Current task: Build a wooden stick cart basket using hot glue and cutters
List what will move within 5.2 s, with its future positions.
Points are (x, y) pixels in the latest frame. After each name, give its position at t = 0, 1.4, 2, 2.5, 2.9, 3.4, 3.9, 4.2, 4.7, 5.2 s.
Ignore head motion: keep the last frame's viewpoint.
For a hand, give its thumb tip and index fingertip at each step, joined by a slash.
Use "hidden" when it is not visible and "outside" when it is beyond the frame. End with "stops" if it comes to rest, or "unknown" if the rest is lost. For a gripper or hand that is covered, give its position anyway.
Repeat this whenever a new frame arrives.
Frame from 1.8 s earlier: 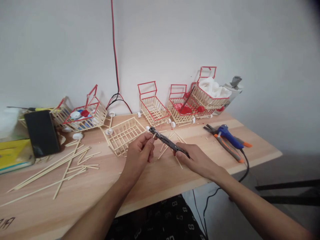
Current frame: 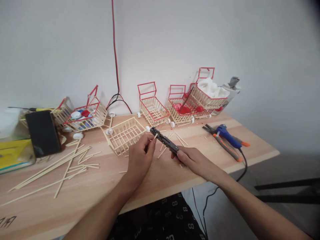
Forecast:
black cutters: (166, 141) (168, 144) (167, 143) (169, 142) (170, 143) (180, 111) (159, 103) (158, 109) (157, 110) (156, 112)
short wooden stick: (155, 137) (156, 140) (157, 140) (156, 137) (155, 138) (129, 148) (69, 169) (103, 169) (109, 169) (116, 169)
short wooden stick: hidden hidden hidden hidden hidden (131, 156) (131, 156) (131, 156) (127, 163) (120, 173)
left hand: (155, 140)/(157, 142) (155, 142)/(158, 144) (158, 141)/(161, 143) (158, 139)/(159, 143) (158, 139)/(160, 143) (128, 152)/(126, 153) (72, 173)/(73, 172) (102, 172)/(108, 170) (129, 163)/(133, 163) (121, 176)/(123, 170)
right hand: (175, 151)/(175, 161) (170, 154)/(181, 163) (171, 154)/(179, 158) (174, 152)/(177, 159) (173, 154)/(184, 161) (190, 115)/(170, 129) (170, 109)/(144, 122) (165, 116)/(146, 124) (164, 118)/(146, 126) (162, 120)/(147, 128)

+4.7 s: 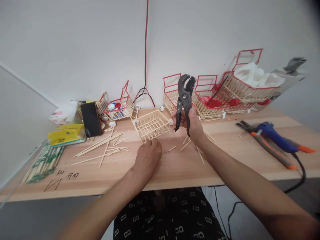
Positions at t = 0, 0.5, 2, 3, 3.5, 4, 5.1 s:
black cutters: (185, 100) (184, 102) (178, 105) (176, 106) (175, 108) (174, 108) (175, 111)
short wooden stick: (138, 151) (144, 151) (134, 152) (128, 147) (129, 149) (129, 148) (137, 138)
short wooden stick: (151, 149) (147, 156) (136, 152) (131, 150) (131, 149) (131, 148) hidden
left hand: (153, 150)/(156, 150) (149, 157)/(149, 154) (134, 153)/(137, 150) (133, 148)/(132, 150) (133, 151)/(131, 146) (134, 151)/(130, 148) (140, 140)/(139, 140)
right hand: (193, 107)/(172, 116) (190, 110)/(172, 119) (182, 113)/(170, 121) (180, 115)/(168, 122) (179, 116)/(168, 123) (178, 117)/(168, 124) (177, 119)/(169, 124)

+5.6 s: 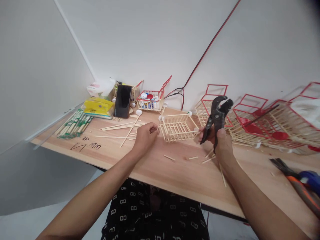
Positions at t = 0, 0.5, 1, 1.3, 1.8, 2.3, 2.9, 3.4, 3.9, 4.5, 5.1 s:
black cutters: (218, 119) (218, 118) (217, 118) (217, 118) (216, 119) (215, 118) (215, 118) (219, 116) (205, 124) (202, 124) (218, 122)
short wooden stick: (158, 129) (157, 130) (157, 130) (157, 130) (157, 131) (158, 134) (155, 135) (152, 137) (193, 142) (197, 145) (203, 140)
short wooden stick: hidden hidden hidden hidden (160, 134) hidden hidden (157, 140) (199, 149) (198, 152) (205, 140)
left hand: (158, 132)/(159, 134) (155, 132)/(156, 134) (143, 137)/(143, 139) (145, 138)/(144, 141) (165, 133)/(160, 133) (160, 135)/(161, 135) (161, 137)/(160, 139) (162, 141)/(160, 142) (211, 149)/(201, 158) (210, 152)/(200, 160) (209, 155)/(204, 155)

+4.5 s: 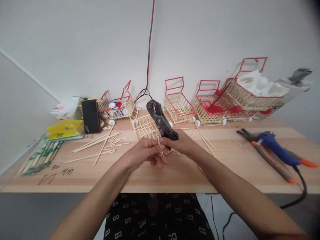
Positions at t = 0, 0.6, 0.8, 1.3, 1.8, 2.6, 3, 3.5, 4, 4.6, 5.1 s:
black cutters: (162, 121) (173, 115) (174, 115) (174, 114) (172, 115) (167, 117) (178, 139) (178, 144) (183, 147) (194, 150) (203, 135)
short wooden stick: (159, 142) (164, 136) (164, 136) (163, 138) (163, 139) (160, 138) (156, 137) (161, 141) (165, 144) (178, 146) (182, 141)
short wooden stick: (162, 149) (165, 136) (165, 136) (165, 138) (164, 139) (160, 138) (158, 138) hidden hidden (180, 149) (187, 143)
left hand: (168, 146)/(167, 155) (169, 149)/(169, 149) (167, 146)/(168, 151) (166, 146)/(168, 153) (166, 146)/(167, 154) (167, 141)/(165, 148) (161, 145)/(159, 152) (163, 148)/(162, 157) (163, 149)/(163, 160) (175, 151)/(175, 161) (184, 147)/(182, 155)
right hand: (157, 141)/(165, 144) (164, 130)/(168, 138) (164, 130)/(168, 138) (163, 131)/(167, 138) (163, 132)/(167, 141) (161, 133)/(168, 139) (183, 149)/(182, 155) (183, 156)/(186, 161) (186, 158)/(193, 164) (196, 160)/(206, 168) (210, 144)/(218, 162)

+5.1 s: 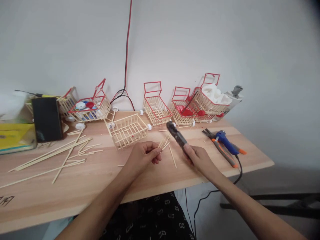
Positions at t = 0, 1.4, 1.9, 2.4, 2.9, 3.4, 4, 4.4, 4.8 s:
black cutters: (178, 137) (145, 140) (149, 145) (172, 126) (175, 123) (169, 126) (173, 124) (171, 124) (166, 126)
short wooden stick: (161, 144) hidden hidden (151, 144) (157, 139) (156, 145) (155, 142) (154, 144) (151, 144)
left hand: (162, 149)/(160, 158) (152, 148)/(152, 156) (151, 146)/(152, 155) (149, 149)/(147, 157) (157, 146)/(156, 151) (157, 150)/(156, 157) (150, 145)/(152, 153) (152, 148)/(151, 152) (150, 145)/(153, 143)
right hand: (184, 145)/(190, 160) (155, 147)/(155, 146) (157, 148)/(155, 147) (155, 138)/(157, 143) (161, 132)/(163, 139) (157, 137)/(158, 141) (159, 134)/(161, 143) (157, 136)/(158, 142) (154, 139)/(157, 145)

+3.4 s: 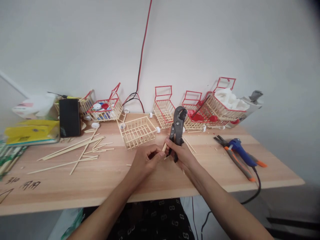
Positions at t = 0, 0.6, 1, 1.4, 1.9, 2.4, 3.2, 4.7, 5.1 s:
black cutters: (178, 129) (183, 128) (180, 128) (175, 129) (176, 128) (173, 130) stops
short wooden stick: (164, 147) (163, 144) (162, 146) (160, 146) (122, 157) (120, 155) (123, 143) (124, 143) (119, 146)
left hand: (165, 153)/(164, 160) (158, 147)/(160, 155) (160, 151)/(159, 154) (158, 147)/(161, 146) (121, 159)/(125, 159) (114, 157)/(118, 157) (121, 145)/(123, 147) (121, 146)/(121, 152) (116, 148)/(115, 154)
right hand: (165, 139)/(166, 144) (168, 137)/(169, 146) (166, 139)/(166, 145) (162, 141)/(165, 148) (162, 141)/(164, 142) (161, 142)/(164, 143) stops

